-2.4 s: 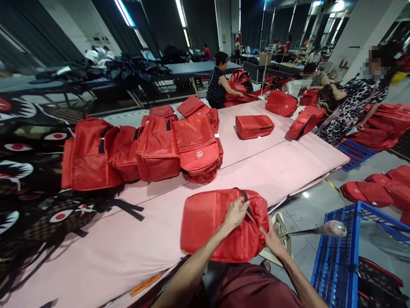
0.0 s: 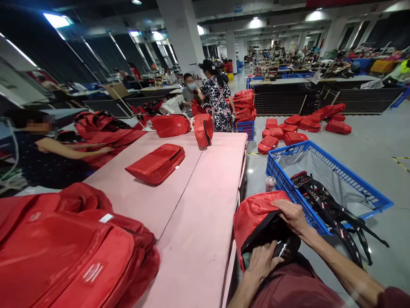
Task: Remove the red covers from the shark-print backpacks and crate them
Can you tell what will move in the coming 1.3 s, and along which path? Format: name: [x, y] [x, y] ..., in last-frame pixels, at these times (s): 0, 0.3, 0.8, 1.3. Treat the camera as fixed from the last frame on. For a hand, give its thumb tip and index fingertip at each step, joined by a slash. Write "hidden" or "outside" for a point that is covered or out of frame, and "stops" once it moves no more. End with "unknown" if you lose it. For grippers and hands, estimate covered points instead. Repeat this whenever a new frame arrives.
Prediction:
checkered shark-print backpack with red lining: [264, 229] [277, 214] [275, 188] [269, 184]
left hand: [282, 258]/[278, 241] [275, 217]/[276, 207] [261, 185]/[264, 174] [260, 165]/[261, 176]
right hand: [277, 209]/[270, 205] [296, 199]/[289, 195] [283, 176]/[281, 180] [259, 163]/[267, 169]

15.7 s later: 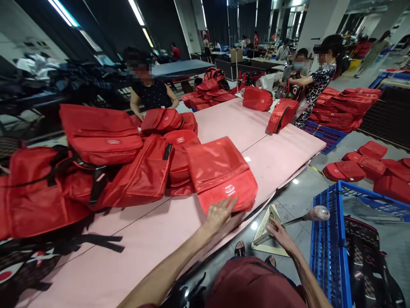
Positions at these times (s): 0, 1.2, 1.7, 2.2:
checkered shark-print backpack with red lining: [221, 175] [248, 191] [253, 194] [272, 227]
right hand: [268, 226]/[265, 220] [266, 211]/[275, 188] [254, 194]/[252, 189] [286, 223]/[286, 223]

